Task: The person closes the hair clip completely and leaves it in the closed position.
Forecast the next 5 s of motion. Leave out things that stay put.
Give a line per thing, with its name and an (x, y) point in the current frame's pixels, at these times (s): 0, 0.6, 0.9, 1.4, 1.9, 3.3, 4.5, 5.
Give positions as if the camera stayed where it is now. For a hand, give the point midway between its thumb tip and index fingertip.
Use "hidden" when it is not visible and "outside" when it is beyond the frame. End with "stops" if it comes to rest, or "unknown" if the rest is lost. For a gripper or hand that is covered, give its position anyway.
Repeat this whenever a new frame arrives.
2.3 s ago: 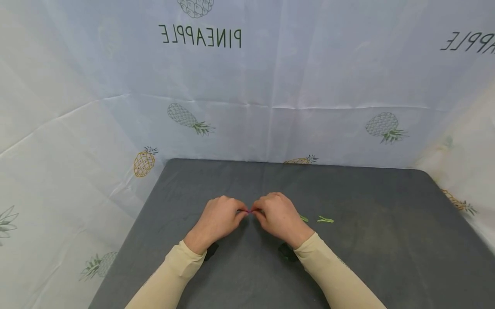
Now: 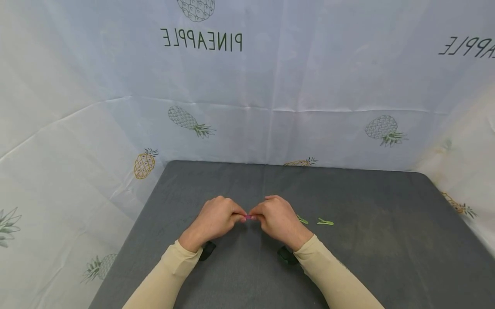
left hand: (247, 222) (247, 224) (248, 224) (247, 222) (248, 223) (247, 222) (260, 217) (273, 223)
right hand: (251, 220) (251, 220) (251, 220) (251, 219) (250, 220) (277, 216) (279, 220) (279, 222)

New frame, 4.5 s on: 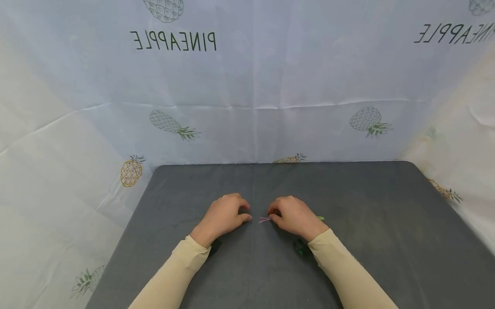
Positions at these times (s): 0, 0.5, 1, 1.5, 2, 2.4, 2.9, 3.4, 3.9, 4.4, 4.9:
left hand: (250, 218) (263, 223) (262, 224) (264, 221) (262, 216) stops

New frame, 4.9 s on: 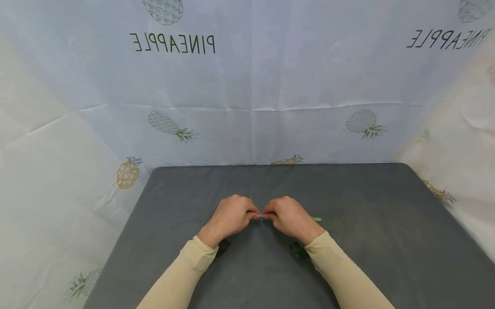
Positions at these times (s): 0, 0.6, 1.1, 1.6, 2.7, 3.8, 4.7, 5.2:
left hand: (260, 219) (259, 220) (259, 221) (259, 221) (260, 221) (260, 220) (261, 223) (271, 219)
right hand: (264, 218) (263, 219) (263, 220) (263, 220) (263, 221) (263, 221) (271, 220) (291, 217)

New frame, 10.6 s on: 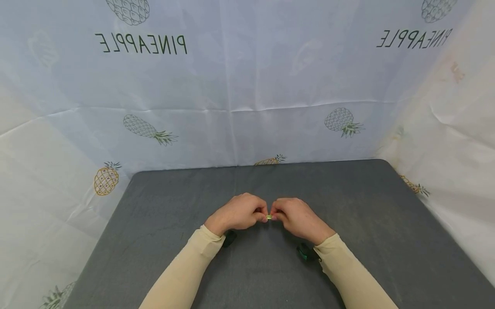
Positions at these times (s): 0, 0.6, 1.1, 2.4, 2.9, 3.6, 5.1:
left hand: (267, 223) (265, 223) (265, 222) (269, 221) (266, 224) (275, 220) (293, 220)
right hand: (272, 221) (271, 222) (270, 222) (271, 222) (272, 222) (292, 220) (296, 218)

